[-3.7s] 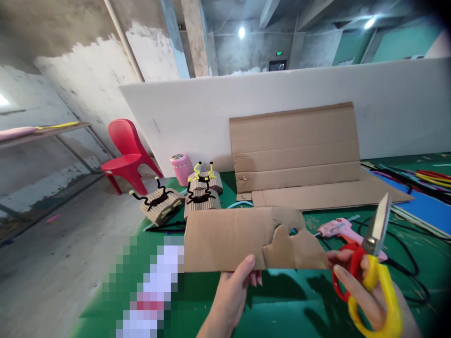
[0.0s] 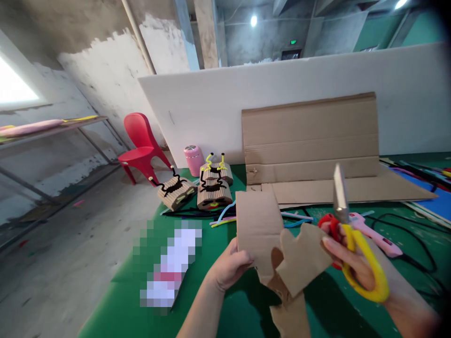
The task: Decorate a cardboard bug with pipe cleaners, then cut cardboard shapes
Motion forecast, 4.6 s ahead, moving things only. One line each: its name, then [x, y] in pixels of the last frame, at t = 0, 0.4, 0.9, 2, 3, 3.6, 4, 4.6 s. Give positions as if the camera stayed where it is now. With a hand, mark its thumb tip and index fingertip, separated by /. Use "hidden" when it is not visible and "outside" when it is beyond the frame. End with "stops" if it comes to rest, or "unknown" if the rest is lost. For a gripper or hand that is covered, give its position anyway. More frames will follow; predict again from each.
red and yellow scissors: [347, 235] [303, 237] [307, 222] [343, 234] [331, 266] stops
long cardboard strip: [266, 249] [273, 245] [272, 244] [281, 217] [260, 213] [256, 223] stops
wavy cardboard cutout: [303, 258] [282, 271] [283, 270] [293, 226] [267, 224] [273, 230] [278, 225] [276, 230]
left hand: [258, 256]/[265, 235] [262, 255]/[268, 245] [259, 256]/[267, 246] [300, 268]/[292, 263] [255, 230]/[263, 242] [256, 235]/[255, 222] [249, 230]/[259, 225] [250, 231]/[254, 224]
right hand: [323, 237]/[324, 234] [293, 248]/[292, 233] [289, 241]/[301, 220] [312, 228]/[320, 220] [318, 246]/[317, 227] [287, 234]/[288, 223] [291, 227]/[294, 220] [291, 230]/[291, 223]

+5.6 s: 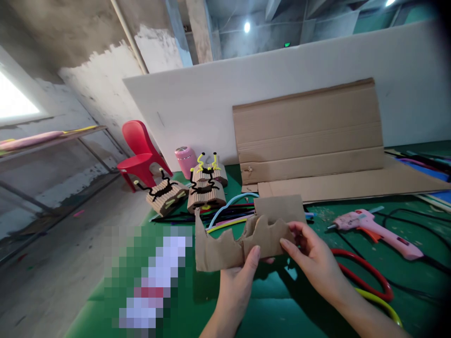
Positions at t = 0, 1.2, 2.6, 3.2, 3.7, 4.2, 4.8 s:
long cardboard strip: [249, 231] [264, 215] [260, 226] stops
wavy cardboard cutout: [268, 238] [270, 235] [278, 235] [273, 238] stops
left hand: [259, 245]/[261, 243] [253, 243]/[253, 230] [243, 249]/[252, 243] [246, 248]/[249, 248] [244, 248]/[251, 247] unknown
right hand: [283, 239]/[283, 229] [284, 238]/[288, 259] [295, 231]/[300, 251] [293, 234]/[293, 247] [291, 235]/[298, 255] [289, 235]/[297, 254] [291, 239]/[300, 257]

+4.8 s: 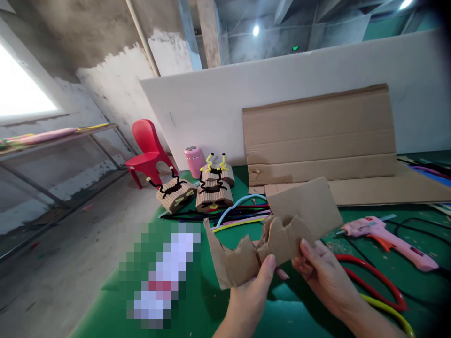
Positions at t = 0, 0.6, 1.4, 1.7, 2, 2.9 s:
long cardboard strip: [271, 225] [288, 217] [289, 222] [283, 221] [279, 222] [279, 225]
wavy cardboard cutout: [284, 241] [286, 240] [287, 247] [281, 246] [277, 246] [279, 249]
left hand: [270, 255]/[282, 272] [263, 245]/[273, 244] [280, 243]/[283, 246] [275, 244]/[277, 245] [272, 243]/[273, 243] [277, 250]/[280, 253]
right hand: [301, 241]/[310, 260] [302, 238]/[302, 245] [298, 248]/[292, 256] [292, 245]/[289, 258] [290, 241]/[287, 256] [293, 245]/[289, 260]

